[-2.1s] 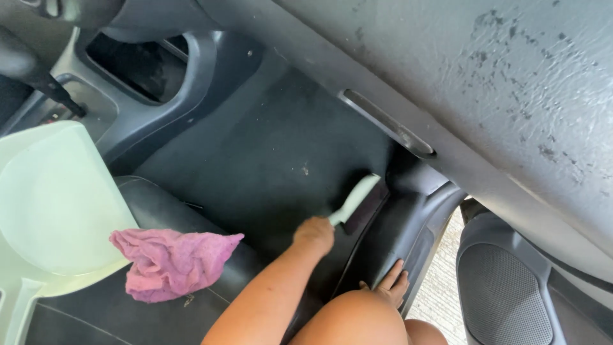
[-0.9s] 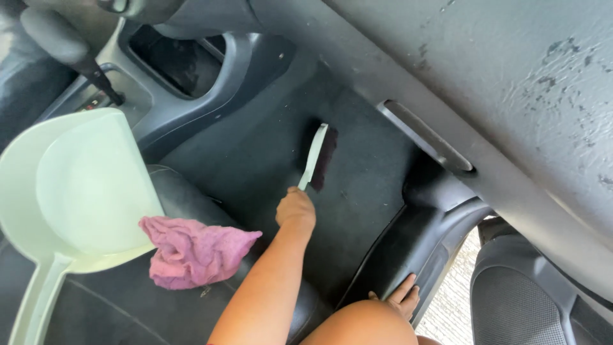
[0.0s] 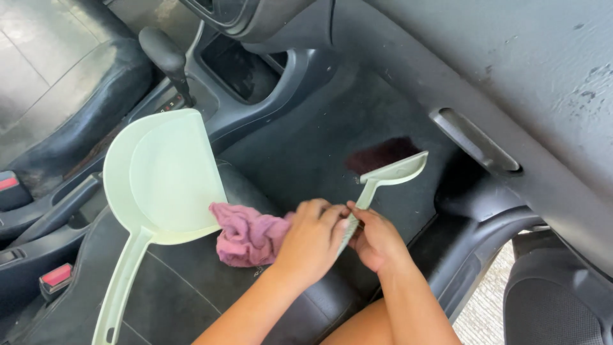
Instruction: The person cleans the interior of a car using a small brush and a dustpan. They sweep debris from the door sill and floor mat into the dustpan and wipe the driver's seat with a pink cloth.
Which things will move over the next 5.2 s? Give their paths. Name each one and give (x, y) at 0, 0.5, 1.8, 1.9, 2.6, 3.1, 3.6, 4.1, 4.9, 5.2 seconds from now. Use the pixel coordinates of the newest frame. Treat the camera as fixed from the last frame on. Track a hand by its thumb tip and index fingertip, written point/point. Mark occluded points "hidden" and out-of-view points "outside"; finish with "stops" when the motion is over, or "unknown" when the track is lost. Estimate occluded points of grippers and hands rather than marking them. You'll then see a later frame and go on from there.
pale green hand brush: (377, 178) (350, 184) (402, 176) (376, 174) (372, 159) (432, 158) (386, 121) (369, 112) (387, 126) (331, 140)
pink cloth: (251, 236) (191, 280) hidden hidden hidden hidden hidden hidden hidden hidden
left hand: (345, 225)/(340, 207) (222, 284)/(222, 269) (300, 200)/(290, 214) stops
right hand: (351, 209)/(347, 205) (345, 218)/(337, 214) (372, 195)/(392, 186) (356, 203)/(367, 192) (361, 191)/(369, 179) (408, 180)/(414, 178) (385, 152)/(386, 137) (390, 137)/(382, 127) (397, 154)/(394, 143) (348, 168)/(342, 154)

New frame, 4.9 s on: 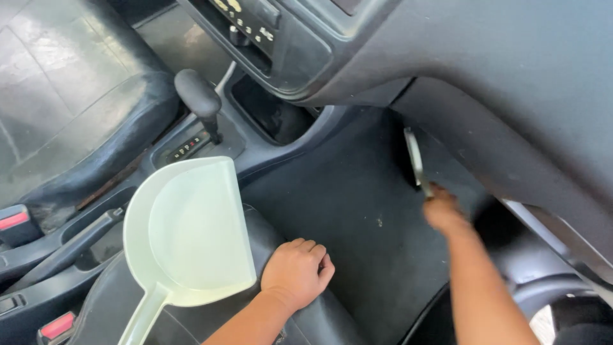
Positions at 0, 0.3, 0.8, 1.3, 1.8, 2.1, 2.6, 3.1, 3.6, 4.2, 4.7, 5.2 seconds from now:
pale green hand brush: (417, 170) (357, 182) (372, 199) (427, 221) (454, 231) (369, 195) (380, 213) (316, 228) (344, 190) (369, 185) (346, 198) (311, 223)
right hand: (427, 201)/(422, 188) (374, 214)/(367, 197) (375, 233)/(374, 224) (415, 253)/(413, 248) (435, 259)/(445, 245) (370, 230)/(374, 212) (370, 247)/(385, 233) (359, 251)/(348, 238) (369, 221)/(360, 210) (388, 216)/(386, 204) (372, 225)/(370, 214) (346, 241)/(338, 235)

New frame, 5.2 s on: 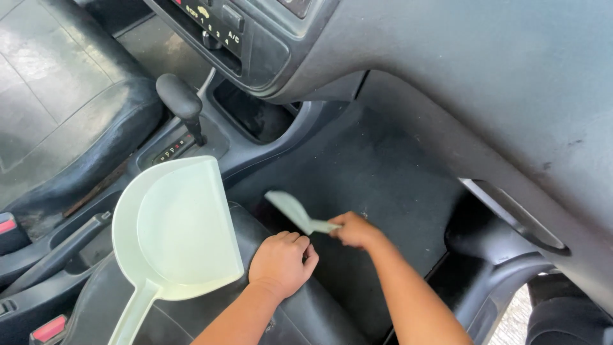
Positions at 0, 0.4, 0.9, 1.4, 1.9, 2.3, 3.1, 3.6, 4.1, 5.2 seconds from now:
pale green hand brush: (300, 218) (307, 206) (359, 180) (379, 196) (374, 199) (344, 265) (408, 177) (404, 212) (437, 204) (424, 163)
right hand: (334, 233)/(326, 228) (343, 227)/(335, 217) (381, 211)/(378, 199) (408, 226)/(407, 214) (408, 235)/(405, 220) (379, 278)/(372, 268) (438, 214)/(437, 201) (378, 230)/(377, 226) (406, 237)/(415, 235) (423, 186)/(424, 175)

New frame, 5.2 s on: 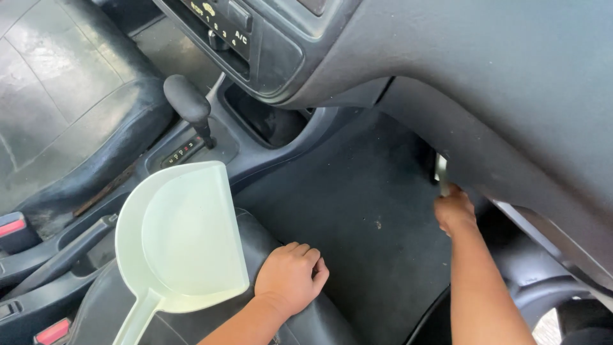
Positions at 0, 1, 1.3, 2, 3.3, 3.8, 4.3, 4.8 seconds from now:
pale green hand brush: (442, 174) (406, 189) (383, 213) (383, 227) (396, 233) (394, 229) (392, 226) (406, 165)
pale green dustpan: (180, 241) (180, 241) (180, 241) (222, 244) (323, 211) (338, 210) (331, 209) (331, 206)
left hand: (320, 259)/(313, 267) (323, 257)/(309, 271) (297, 302)/(306, 299) (210, 317)/(211, 307) (355, 257)/(334, 243) (351, 250)/(342, 241) (357, 255)/(342, 240) (357, 249)/(341, 238)
right hand: (440, 199)/(440, 186) (407, 237)/(405, 215) (400, 275)/(403, 246) (409, 279)/(401, 252) (415, 273)/(410, 252) (416, 272)/(408, 250) (414, 270)/(405, 247) (431, 209)/(426, 190)

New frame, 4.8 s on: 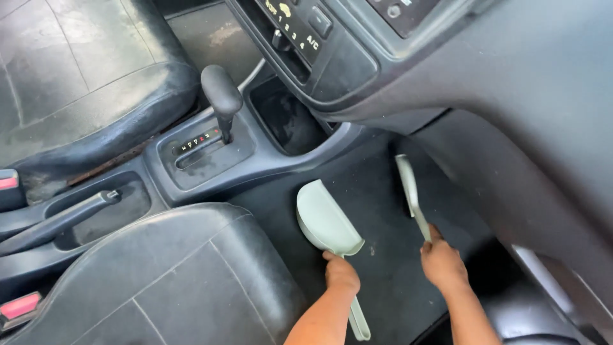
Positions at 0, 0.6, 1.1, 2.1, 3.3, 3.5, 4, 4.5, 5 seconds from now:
pale green hand brush: (412, 196) (387, 198) (356, 211) (351, 213) (347, 214) (419, 212) (393, 202) (372, 195) (348, 216)
left hand: (346, 271)/(332, 257) (345, 270)/(333, 256) (344, 273)/(327, 256) (342, 270)/(332, 258) (334, 264)/(328, 256) (335, 263)/(329, 256) (334, 262)/(328, 255) (335, 263)/(328, 255) (343, 271)/(329, 257)
right hand: (430, 244)/(427, 225) (426, 243)/(419, 225) (405, 244)/(391, 230) (383, 243)/(378, 228) (381, 248)/(375, 235) (436, 257)/(433, 246) (426, 249)/(424, 243) (407, 237)/(401, 227) (378, 246)/(370, 235)

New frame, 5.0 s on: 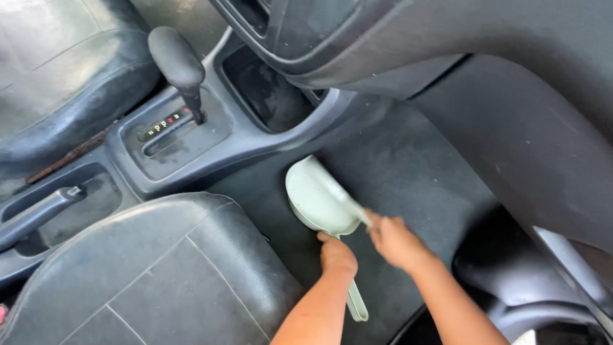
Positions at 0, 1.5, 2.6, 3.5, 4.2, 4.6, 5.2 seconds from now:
pale green hand brush: (343, 197) (443, 223) (394, 245) (372, 185) (356, 202) (377, 181) (409, 203)
pale green dustpan: (319, 203) (324, 198) (305, 216) stops
left hand: (341, 251)/(326, 239) (336, 259)/(335, 253) (313, 265)/(317, 261) (337, 256)/(322, 251) (336, 259)/(320, 254) (337, 253)/(319, 249) (344, 258)/(319, 254)
right hand: (376, 227)/(367, 217) (442, 299)/(443, 270) (417, 311)/(415, 288) (400, 225)/(395, 209) (387, 237)/(382, 228) (408, 215)/(406, 203) (416, 241)/(419, 238)

